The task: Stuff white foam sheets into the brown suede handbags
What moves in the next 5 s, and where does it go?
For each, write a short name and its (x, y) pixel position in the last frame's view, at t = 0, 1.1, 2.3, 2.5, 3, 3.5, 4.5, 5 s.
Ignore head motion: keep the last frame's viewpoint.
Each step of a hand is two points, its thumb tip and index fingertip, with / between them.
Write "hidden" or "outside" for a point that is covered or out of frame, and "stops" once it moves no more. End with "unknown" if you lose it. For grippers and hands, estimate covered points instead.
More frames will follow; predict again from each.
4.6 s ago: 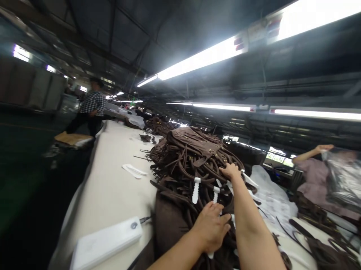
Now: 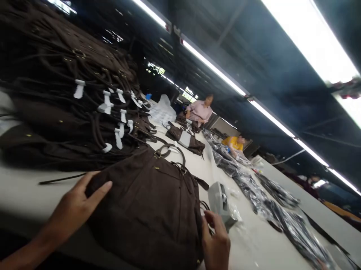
brown suede handbag: (149, 210) (147, 212) (146, 221) (144, 217) (146, 210) (142, 205) (141, 205) (141, 209)
right hand: (203, 217)/(201, 214) (144, 167)/(154, 159) (133, 166)/(138, 159) (137, 162)/(139, 157) (142, 157)/(152, 148) (132, 156)/(137, 154) (138, 154)/(139, 155) (146, 145)/(148, 144)

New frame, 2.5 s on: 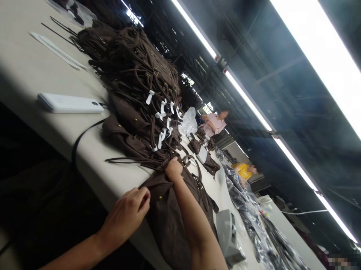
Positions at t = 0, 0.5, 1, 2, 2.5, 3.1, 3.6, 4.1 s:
brown suede handbag: (176, 218) (176, 211) (174, 206) (172, 205) (172, 209) (176, 212) (169, 211) (172, 210)
left hand: (148, 195)/(148, 196) (155, 196)/(162, 188) (158, 195)/(157, 190) (154, 194)/(152, 194) (149, 186)/(147, 188) (154, 188)/(151, 191) (146, 187)/(136, 204) (152, 186)/(157, 181)
right hand: (171, 165)/(173, 162) (177, 163)/(184, 157) (168, 158)/(170, 157) (170, 158)/(171, 159) (180, 152)/(180, 152) (172, 174)/(170, 177) (154, 164)/(159, 169) (155, 159)/(158, 158)

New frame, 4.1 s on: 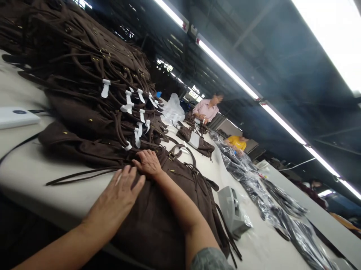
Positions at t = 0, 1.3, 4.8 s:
brown suede handbag: (164, 210) (167, 204) (200, 207)
left hand: (128, 194)/(138, 186) (138, 204)/(143, 185) (222, 214)/(207, 213)
right hand: (132, 161)/(137, 158) (149, 153)/(148, 154) (229, 237)/(229, 235)

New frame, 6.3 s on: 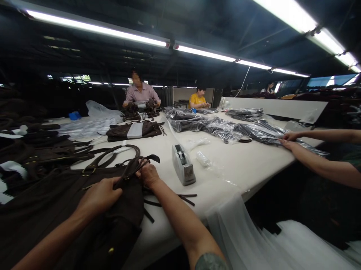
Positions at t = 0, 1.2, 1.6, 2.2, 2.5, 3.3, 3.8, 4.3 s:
brown suede handbag: (68, 210) (61, 222) (56, 229) (64, 220) (64, 222) (85, 212) (87, 212) (93, 206)
left hand: (117, 190)/(126, 182) (116, 190)/(126, 181) (107, 188)/(118, 175) (111, 180)/(121, 173) (126, 174)/(131, 171) unknown
right hand: (137, 171)/(135, 166) (144, 163)/(143, 163) (147, 170)/(148, 168) (135, 173)/(137, 171) (142, 166)/(143, 162) (148, 192)/(152, 183) (157, 192)/(162, 183) (152, 216)/(163, 209)

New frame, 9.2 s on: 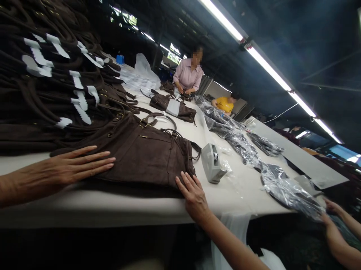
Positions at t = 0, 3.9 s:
left hand: (83, 174)/(112, 168) (122, 140)/(114, 127)
right hand: (188, 194)/(176, 179) (178, 147)/(182, 150)

